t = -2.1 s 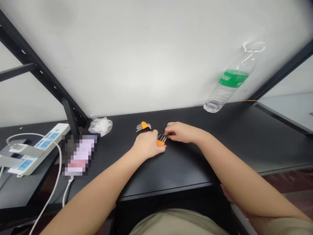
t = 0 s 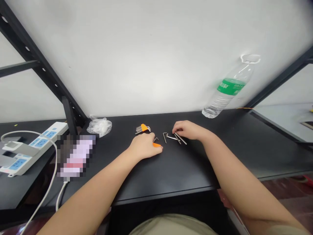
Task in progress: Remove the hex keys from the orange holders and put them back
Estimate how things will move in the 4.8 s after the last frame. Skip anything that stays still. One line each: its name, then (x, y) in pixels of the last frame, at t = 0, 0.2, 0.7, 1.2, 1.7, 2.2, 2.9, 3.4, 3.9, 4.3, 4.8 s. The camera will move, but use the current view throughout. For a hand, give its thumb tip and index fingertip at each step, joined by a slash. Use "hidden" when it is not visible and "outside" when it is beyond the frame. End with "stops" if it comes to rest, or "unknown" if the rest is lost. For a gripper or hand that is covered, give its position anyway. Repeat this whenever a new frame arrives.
bunch of silver hex keys: (178, 138) (177, 138) (173, 135) (173, 138) (176, 144) (173, 143) (173, 143) (174, 146) (175, 147) (173, 145) (172, 145)
right hand: (179, 133)/(173, 135) (176, 134)/(171, 136) (175, 131)/(170, 127) (174, 136)/(169, 136) (174, 140)/(172, 139) (172, 140)/(173, 140) (173, 137)/(169, 139) (179, 139)/(178, 141) (181, 141)/(176, 143) (178, 139)/(174, 141) (183, 150)/(171, 141)

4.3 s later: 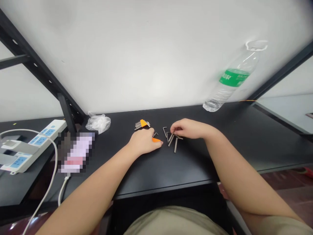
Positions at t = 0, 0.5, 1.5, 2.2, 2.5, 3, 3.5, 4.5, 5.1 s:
orange hex key holder: (156, 140) (156, 140) (152, 137) (149, 134) (149, 133) stops
bunch of silver hex keys: (173, 140) (172, 141) (167, 139) stops
left hand: (162, 143)/(153, 140) (163, 143)/(153, 140) (157, 139)/(149, 136) (154, 137)/(149, 131) (153, 135)/(149, 129) (154, 135)/(149, 130) (155, 135)/(153, 130) (156, 137)/(155, 128) (156, 137)/(156, 128)
right hand: (178, 134)/(174, 136) (183, 145)/(171, 137) (174, 131)/(173, 133) (174, 130)/(166, 132) (175, 134)/(166, 137) (172, 133)/(168, 136) (174, 140)/(169, 139) (168, 126)/(172, 129) (172, 129)/(177, 132)

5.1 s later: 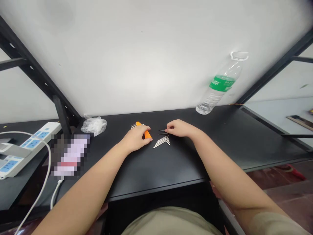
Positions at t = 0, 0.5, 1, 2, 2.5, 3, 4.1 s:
bunch of silver hex keys: (162, 141) (162, 141) (160, 137) (159, 131) stops
large silver hex key: hidden hidden hidden (159, 137) (155, 132) (156, 129) (152, 134)
left hand: (151, 139)/(151, 131) (151, 140)/(152, 131) (151, 139)/(153, 128) (145, 133)/(150, 127) (147, 132)/(149, 127) (147, 130)/(148, 126) (148, 135)/(149, 125)
right hand: (167, 131)/(172, 134) (168, 137)/(166, 138) (167, 138)/(163, 136) (167, 136)/(166, 137) (162, 131)/(160, 132) (163, 128)/(161, 128) (164, 131)/(163, 130)

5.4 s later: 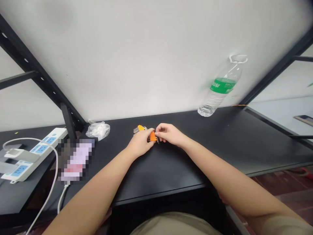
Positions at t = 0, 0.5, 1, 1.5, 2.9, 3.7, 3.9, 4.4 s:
medium silver hex key: hidden (165, 134) (157, 135) (157, 137) hidden hidden hidden hidden
medium silver hex key: hidden hidden hidden hidden (164, 132) (158, 134) (158, 136) (155, 135)
left hand: (154, 141)/(156, 136) (152, 140)/(153, 129) (152, 140)/(153, 130) (154, 140)/(156, 132) (152, 141)/(154, 130) (153, 141)/(155, 131) (155, 141)/(159, 132) (152, 139)/(153, 129)
right hand: (157, 134)/(157, 134) (172, 137)/(171, 137) (163, 135)/(163, 136) (156, 136)/(159, 137) (170, 134)/(171, 136) (162, 135)/(161, 136) (156, 133)/(159, 134) (156, 137)/(152, 136)

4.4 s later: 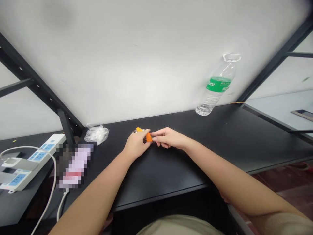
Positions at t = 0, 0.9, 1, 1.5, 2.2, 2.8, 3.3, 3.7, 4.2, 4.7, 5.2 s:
orange hex key holder: (149, 138) (148, 138) (149, 138) (149, 138) (150, 140) (153, 142) (155, 143) (152, 139) (151, 140) stops
small silver hex key: hidden (159, 137) (157, 136) (155, 137) (156, 136) (157, 139) (157, 139) (155, 135) (152, 136) hidden hidden
left hand: (150, 142)/(151, 131) (149, 144)/(151, 130) (149, 144)/(151, 131) (149, 144)/(152, 135) (150, 144)/(152, 137) (152, 147)/(155, 141) (155, 146)/(156, 141) (151, 142)/(153, 134) (151, 143)/(152, 131) (149, 144)/(150, 136) (149, 144)/(151, 137)
right hand: (153, 140)/(150, 139) (166, 141)/(166, 141) (164, 140)/(163, 140) (163, 140)/(161, 140) (160, 137)/(157, 136) (160, 140)/(156, 139) (155, 138)/(158, 139) (153, 133)/(156, 135) (150, 136)/(152, 138) (168, 132)/(167, 133) (166, 135)/(166, 136)

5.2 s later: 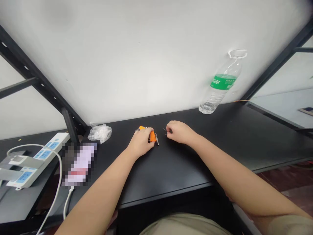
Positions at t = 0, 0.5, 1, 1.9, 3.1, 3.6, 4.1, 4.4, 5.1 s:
thin silver hex key: (165, 131) (160, 132) (159, 132) (156, 134) hidden hidden hidden hidden hidden
left hand: (153, 142)/(154, 135) (154, 141)/(157, 134) (155, 141)/(156, 133) (153, 141)/(153, 134) (157, 142)/(157, 132) (158, 143)/(158, 133) (159, 144)/(159, 134) (159, 144)/(159, 134) (156, 141)/(157, 132)
right hand: (170, 133)/(170, 134) (165, 135)/(163, 135) (164, 132)/(163, 133) (160, 136)/(156, 137) (166, 135)/(165, 135) (166, 134)/(166, 135) (166, 134)/(166, 135) (166, 135)/(166, 136) (156, 131)/(158, 136)

